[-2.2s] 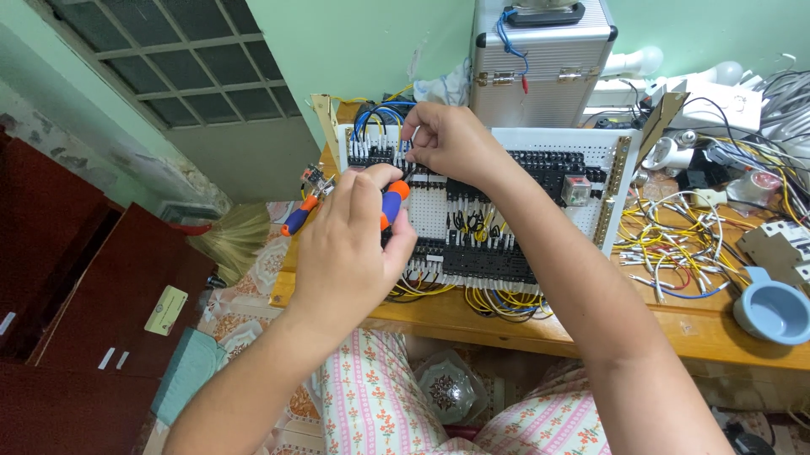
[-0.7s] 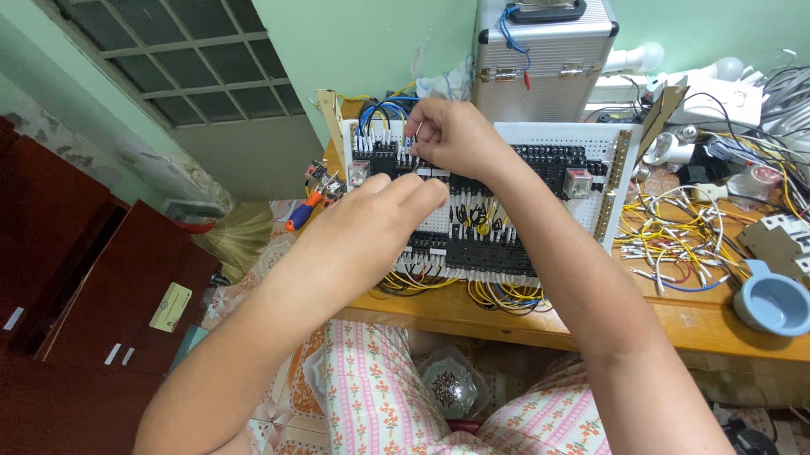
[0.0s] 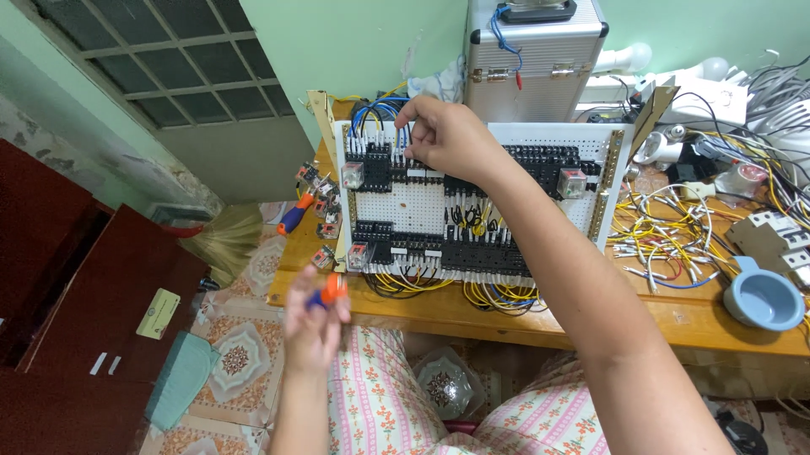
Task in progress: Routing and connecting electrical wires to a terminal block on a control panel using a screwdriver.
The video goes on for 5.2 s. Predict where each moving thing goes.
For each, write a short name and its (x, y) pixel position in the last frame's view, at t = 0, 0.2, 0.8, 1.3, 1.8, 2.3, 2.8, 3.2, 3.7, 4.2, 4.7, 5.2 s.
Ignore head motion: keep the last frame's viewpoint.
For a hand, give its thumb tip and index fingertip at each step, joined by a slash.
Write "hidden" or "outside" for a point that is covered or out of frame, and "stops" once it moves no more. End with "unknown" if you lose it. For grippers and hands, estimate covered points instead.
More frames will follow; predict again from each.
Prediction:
orange and blue screwdriver: (329, 293) (357, 358) (370, 391) (373, 414) (385, 414) (389, 412) (389, 388) (403, 372) (442, 401) (454, 423) (434, 397) (448, 407)
yellow jumper wire: hidden hidden hidden hidden hidden (736, 162) outside (558, 378) (497, 411) (534, 381) (503, 353) (512, 364)
left hand: (319, 311)/(314, 269) (352, 370)/(361, 341) (360, 397)/(368, 385) (362, 410)/(376, 405) (373, 410)/(387, 406) (377, 409)/(389, 403) (374, 383)/(394, 379) (419, 382)/(433, 377) (472, 431)/(477, 421) (467, 429)/(481, 440) (470, 409)/(462, 405) (479, 407)/(470, 386)
right hand: (410, 153)/(401, 128) (413, 152)/(402, 123) (503, 145)/(505, 110) (689, 186)/(687, 180) (652, 205)/(645, 202) (734, 158)/(753, 149) (787, 195)/(807, 185) (580, 378)/(569, 379) (521, 408)/(511, 398) (556, 370)/(555, 354) (507, 389)/(492, 375) (480, 402)/(472, 383)

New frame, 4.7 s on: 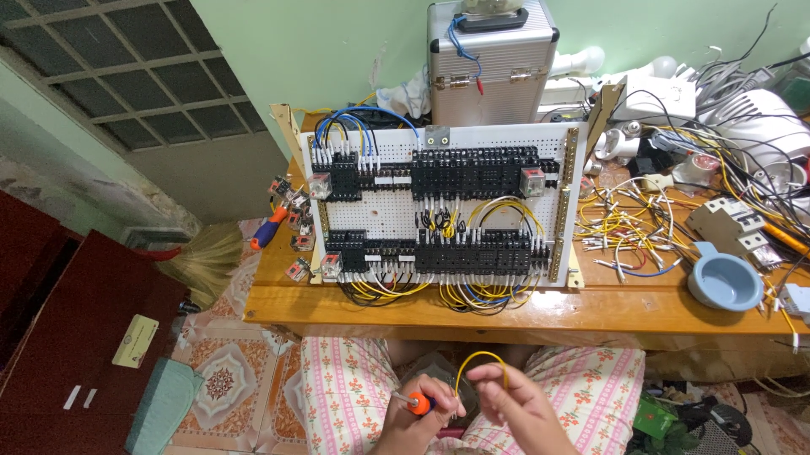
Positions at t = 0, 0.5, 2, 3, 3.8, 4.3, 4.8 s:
orange and blue screwdriver: (416, 403) (431, 412) (292, 175) hidden (347, 177) (331, 169) (332, 173)
yellow jumper wire: (481, 354) (490, 363) (376, 81) (365, 90) (367, 79) stops
left hand: (452, 412)/(443, 408) (461, 409)/(452, 389) (296, 188)/(276, 163) (338, 185)/(331, 161) (363, 176)/(332, 158) (333, 180)/(305, 116) (344, 186)/(283, 109)
right hand: (487, 389)/(473, 377) (462, 404)/(454, 386) (359, 128)/(358, 126) (353, 137)/(353, 129) (356, 131)/(352, 109) (349, 133)/(351, 114) (354, 135)/(351, 117)

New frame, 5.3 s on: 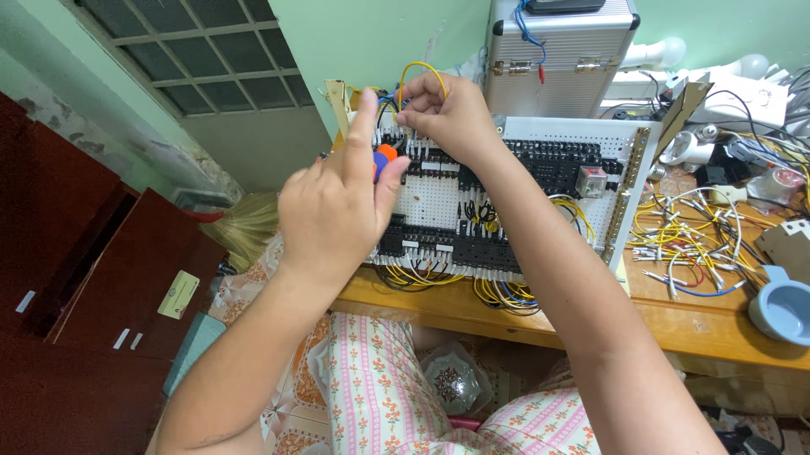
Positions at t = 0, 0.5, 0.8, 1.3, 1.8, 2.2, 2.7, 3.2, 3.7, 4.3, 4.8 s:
left hand: (400, 150)/(360, 90) (397, 158)/(377, 104) (395, 162)/(361, 91) (396, 165)/(355, 88) (388, 164)/(365, 114) (383, 170)/(361, 118) (384, 172)/(364, 117) (375, 162)/(367, 106) (371, 185)/(391, 105) (383, 140)/(371, 85) (374, 176)/(403, 102)

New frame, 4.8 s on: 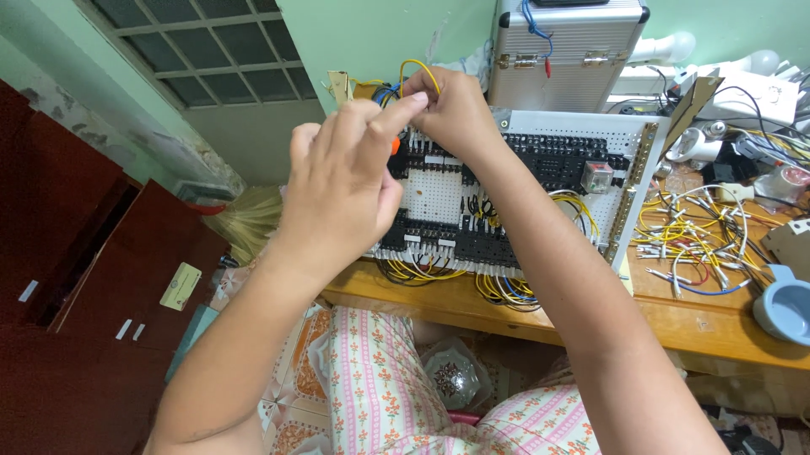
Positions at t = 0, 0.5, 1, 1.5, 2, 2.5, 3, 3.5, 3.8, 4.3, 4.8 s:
orange and blue screwdriver: (395, 145) (390, 156) (386, 167) (382, 164) (395, 188) (397, 190) (410, 199) (423, 187) (430, 180) (417, 186) (414, 191)
yellow jumper wire: (416, 61) (418, 61) (433, 60) (455, 93) (426, 64) (407, 79) (415, 70) (425, 68) (424, 69) (420, 71) (419, 76)
left hand: (382, 171)/(414, 96) (383, 178)/(429, 123) (384, 191)/(414, 135) (405, 183)/(396, 141) (417, 204)/(402, 168) (417, 201)/(403, 170) (421, 213)/(426, 178) (437, 180)/(441, 150) (424, 193)/(426, 127) (409, 208)/(407, 135) (416, 193)/(400, 136)
right hand: (416, 112)/(411, 101) (414, 117)/(409, 101) (421, 111)/(423, 104) (506, 126)/(486, 131) (445, 126)/(441, 116) (440, 130)/(427, 118) (436, 139)/(431, 121) (441, 130)/(438, 120) (444, 128)/(437, 119) (442, 130)/(436, 123) (442, 136)/(436, 128)

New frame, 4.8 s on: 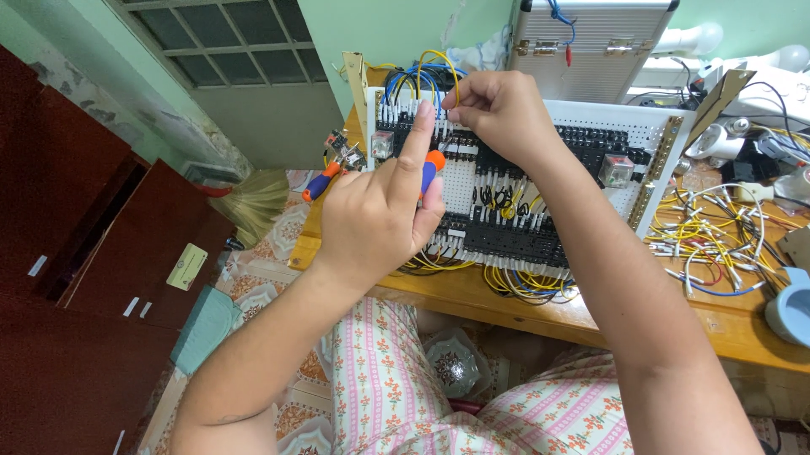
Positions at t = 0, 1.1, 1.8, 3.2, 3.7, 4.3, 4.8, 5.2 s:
orange and blue screwdriver: (430, 167) (429, 171) (436, 161) (425, 165) (422, 168) (426, 162) (431, 163) (448, 162)
left hand: (432, 170)/(420, 108) (427, 182)/(423, 115) (446, 174)/(427, 91) (434, 159)/(416, 112) (430, 160)/(407, 116) (448, 162)/(417, 113) (434, 171)/(432, 110) (454, 186)/(446, 150)

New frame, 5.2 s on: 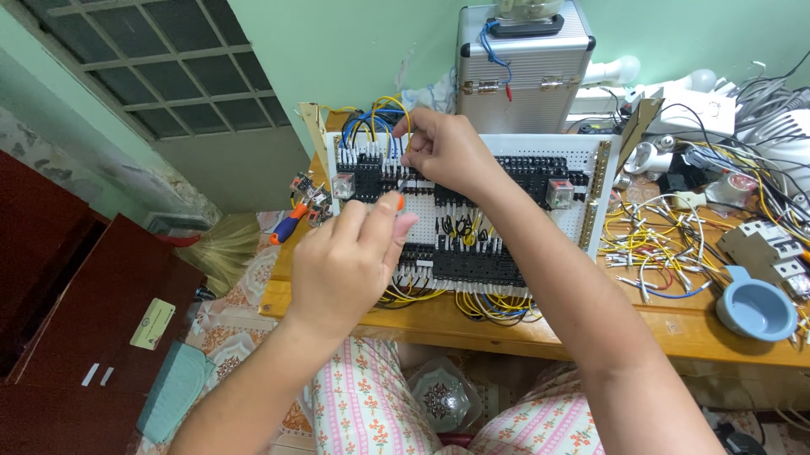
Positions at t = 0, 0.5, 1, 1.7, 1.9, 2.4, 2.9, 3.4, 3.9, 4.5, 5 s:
orange and blue screwdriver: (399, 202) (393, 198) (388, 194) (361, 343) (364, 395) (354, 392) (359, 384) (363, 382) (359, 386) (407, 406) (409, 400)
yellow jumper wire: hidden hidden hidden hidden hidden hidden (620, 267) (688, 252) (506, 343) (447, 397) (457, 383)
left hand: (406, 224)/(396, 191) (385, 216)/(407, 165) (389, 216)/(440, 171) (361, 357)/(372, 329) (366, 408)/(376, 394) (369, 403)/(363, 387) (369, 395)/(369, 379) (373, 393)/(374, 375) (373, 381)/(390, 383) (437, 418)/(440, 412) (437, 405)/(440, 397)
right hand: (409, 162)/(400, 139) (409, 160)/(400, 138) (405, 165)/(399, 142) (409, 171)/(401, 123) (422, 181)/(428, 120) (631, 284)/(642, 266) (616, 272)/(622, 268) (673, 221)/(681, 219) (516, 345)/(511, 343) (463, 406)/(452, 394) (476, 389)/(471, 383)

